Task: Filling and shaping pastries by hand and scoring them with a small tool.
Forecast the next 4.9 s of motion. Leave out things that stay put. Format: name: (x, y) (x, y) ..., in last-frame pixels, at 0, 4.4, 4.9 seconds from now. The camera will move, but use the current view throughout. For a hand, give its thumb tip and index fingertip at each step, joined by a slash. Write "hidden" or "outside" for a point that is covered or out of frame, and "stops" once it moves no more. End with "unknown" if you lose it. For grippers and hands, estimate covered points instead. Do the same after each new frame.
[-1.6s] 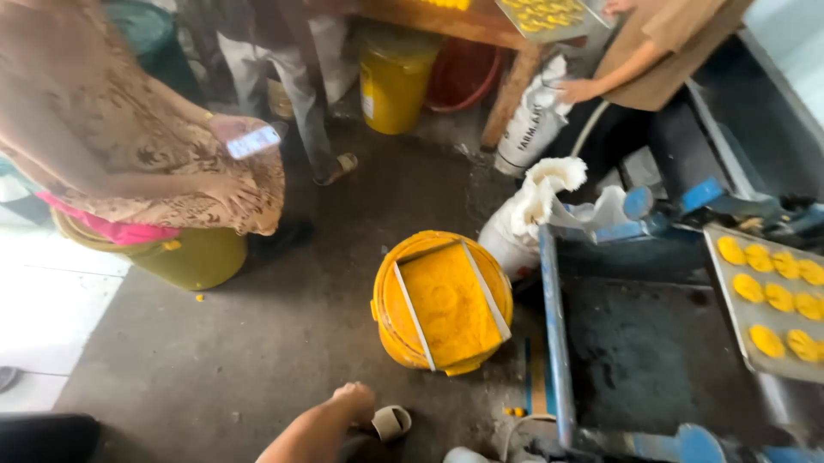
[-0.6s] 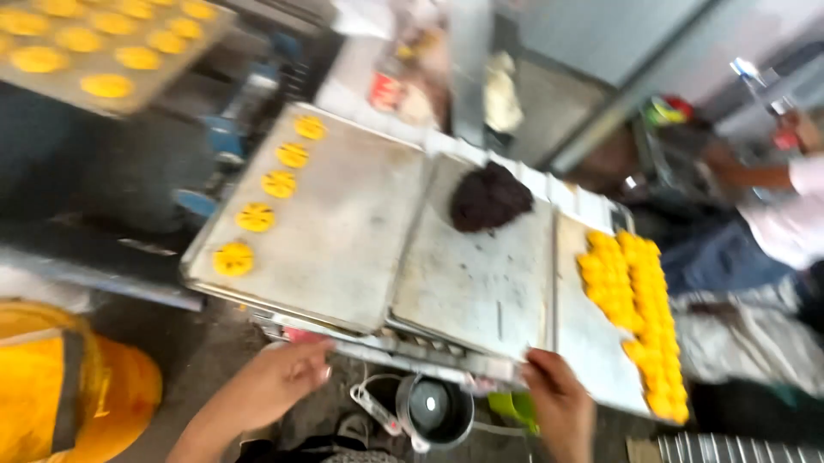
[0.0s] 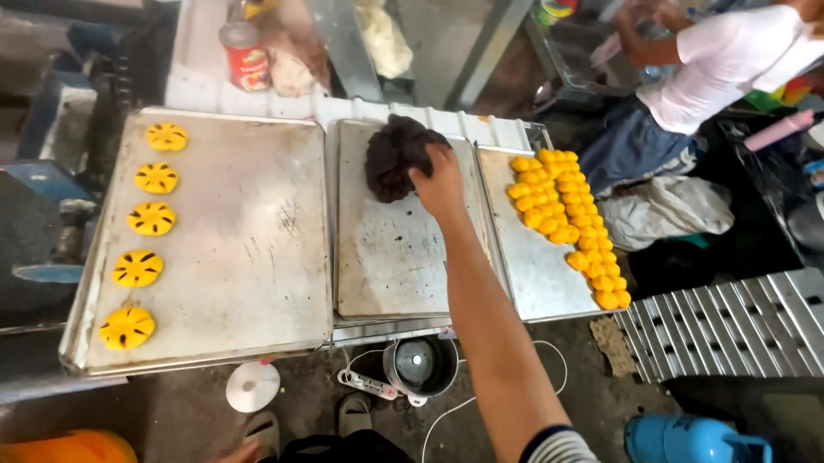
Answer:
yellow dough pastry: hidden (585, 246) (376, 269)
right hand: (413, 173)/(427, 148) (582, 245)/(594, 239) (422, 254)/(418, 242)

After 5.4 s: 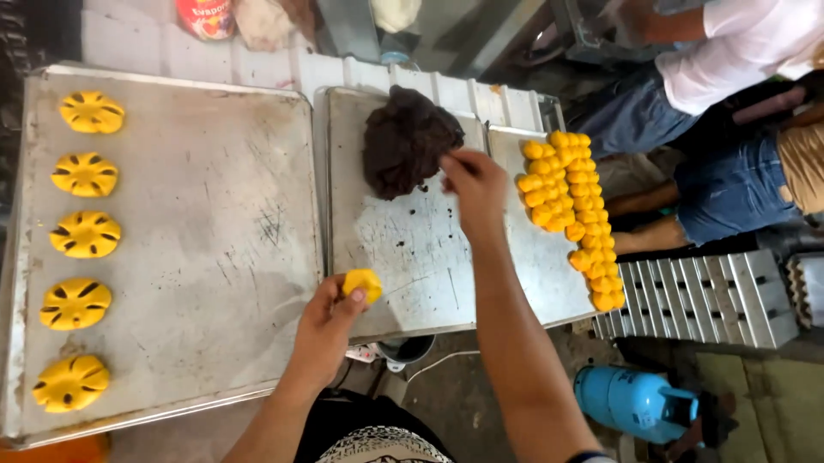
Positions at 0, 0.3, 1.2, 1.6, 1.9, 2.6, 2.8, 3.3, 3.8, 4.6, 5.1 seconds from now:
yellow dough pastry: (362, 286) (405, 298) (390, 299) (436, 267) (442, 284) (407, 281) (406, 278) (435, 283) (441, 290) (409, 288) (410, 282)
small lump of dark filling: hidden (471, 197) (471, 170) (470, 264) (441, 274) (403, 276) (406, 276) (434, 279) (439, 286) hidden hidden
left hand: (360, 296)/(363, 280) (403, 290)/(402, 286) (387, 291)/(379, 284) (435, 260)/(428, 252) (453, 276)/(436, 263) (415, 278)/(412, 264) (404, 282)/(399, 259) (440, 304)/(440, 282) (442, 345)/(435, 282) (402, 296)/(407, 281) (409, 302)/(412, 283)
right hand: (448, 164)/(449, 159) (478, 204)/(479, 193) (479, 177)/(485, 159) (479, 277)/(487, 256) (457, 292)/(463, 276) (430, 277)/(424, 265) (474, 171)/(476, 156) (447, 271)/(431, 252) (453, 313)/(446, 257) (416, 298)/(414, 285) (414, 303)/(412, 289)

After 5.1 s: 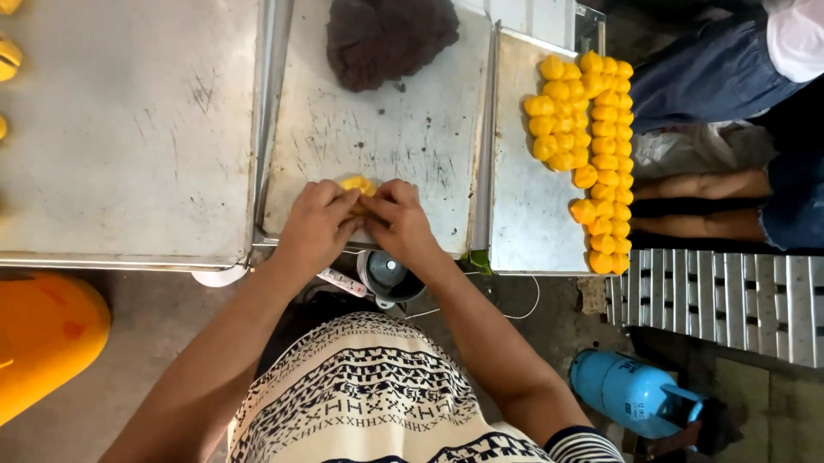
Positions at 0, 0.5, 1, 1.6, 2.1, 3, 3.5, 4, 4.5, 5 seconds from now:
yellow dough pastry: (358, 193) (358, 195) (358, 187) (361, 201) (357, 216) (289, 217) (282, 211) (286, 215) (297, 215) (318, 210)
small metal scoring blade: (423, 216) (423, 216) (423, 216) (423, 216) (423, 216) hidden hidden hidden hidden (463, 253)
left hand: (355, 216)/(360, 194) (354, 204)/(353, 192) (349, 203)/(349, 190) (382, 269)/(369, 208) (357, 220)/(362, 188) (289, 222)/(279, 195) (280, 215)/(268, 188) (285, 222)/(273, 194) (297, 220)/(287, 192) (315, 216)/(307, 189)
right hand: (361, 218)/(358, 200) (358, 206)/(358, 190) (360, 201)/(355, 194) (386, 263)/(415, 218) (385, 277)/(397, 231) (380, 266)/(379, 235) (353, 251)/(345, 234) (407, 251)/(403, 243) (393, 281)/(389, 239) (456, 265)/(462, 245)

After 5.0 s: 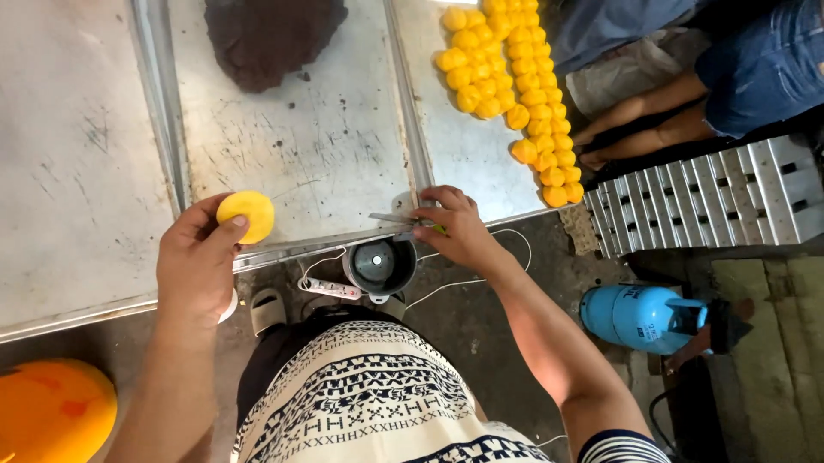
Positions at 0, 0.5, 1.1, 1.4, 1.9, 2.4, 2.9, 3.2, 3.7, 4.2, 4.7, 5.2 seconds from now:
yellow dough pastry: (246, 216) (247, 216) (289, 203) (297, 198) (312, 203) (322, 210) (323, 217) (330, 229) (331, 226) (338, 219) (344, 235) (351, 251)
small metal scoring blade: (391, 219) (387, 218) (382, 201) (357, 195) (274, 216) (263, 251) (208, 349) (197, 363) (166, 415) hidden (189, 444) hidden
left hand: (243, 223)/(228, 198) (247, 222)/(233, 198) (297, 209)/(272, 180) (302, 199)/(282, 180) (319, 205)/(297, 183) (333, 217)/(311, 185) (326, 215)/(314, 197) (336, 236)/(313, 201) (334, 233)/(319, 205) (343, 228)/(331, 203) (359, 246)/(347, 212) (366, 262)/(343, 225)
right hand: (409, 236)/(411, 215) (407, 224)/(413, 218) (408, 218)/(404, 208) (384, 206)/(383, 201) (352, 206)/(347, 204) (356, 206)/(348, 205) (362, 222)/(357, 221) (357, 220)/(348, 219) (364, 230)/(357, 228) (378, 240)/(372, 238) (384, 234)/(379, 230) (396, 250)/(391, 247)

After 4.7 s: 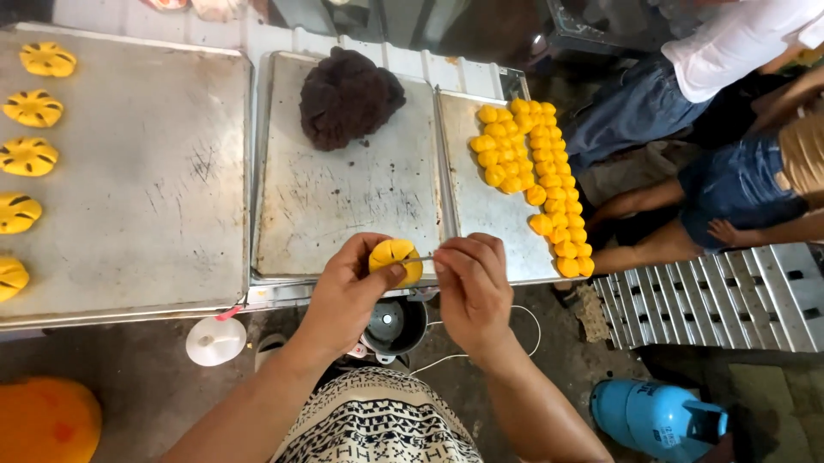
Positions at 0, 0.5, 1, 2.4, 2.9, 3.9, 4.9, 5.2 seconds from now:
yellow dough pastry: (395, 261) (410, 275) (415, 280) (425, 269) (440, 270) (213, 264) (148, 51) hidden
small metal scoring blade: (417, 260) (429, 278) (441, 289) (436, 255) (456, 283) (454, 275) (396, 284) (383, 226)
left hand: (407, 271)/(400, 243) (414, 283)/(397, 252) (418, 281)/(406, 262) (419, 273)/(407, 248) (432, 281)/(413, 247) (259, 261)/(251, 229) (153, 75)/(148, 67) unknown
right hand: (437, 256)/(434, 252) (444, 271)/(441, 268) (453, 285)/(448, 282) (444, 258)/(445, 255) (461, 288)/(464, 284) (461, 298)/(463, 287) (409, 303)/(411, 295) (395, 250)/(394, 244)

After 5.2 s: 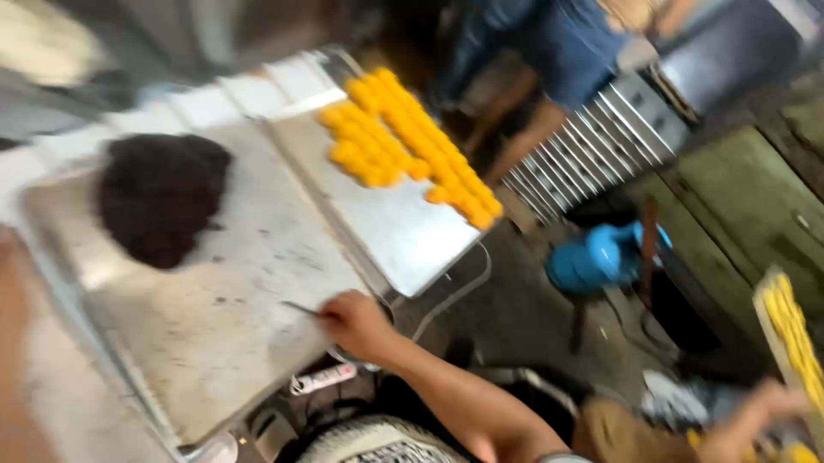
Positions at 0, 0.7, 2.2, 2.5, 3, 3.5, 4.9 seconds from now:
yellow dough pastry: (438, 194) hidden (253, 396) (249, 378) (255, 337) (248, 342) (311, 355)
small lump of dark filling: hidden hidden hidden (198, 171) (275, 248) (254, 337) hidden
right hand: (329, 325)/(324, 318) (480, 318)/(480, 308) (187, 186)/(178, 173) (200, 182)/(192, 165) (287, 261)/(277, 247) (266, 282)/(255, 271) (319, 358)/(312, 342)

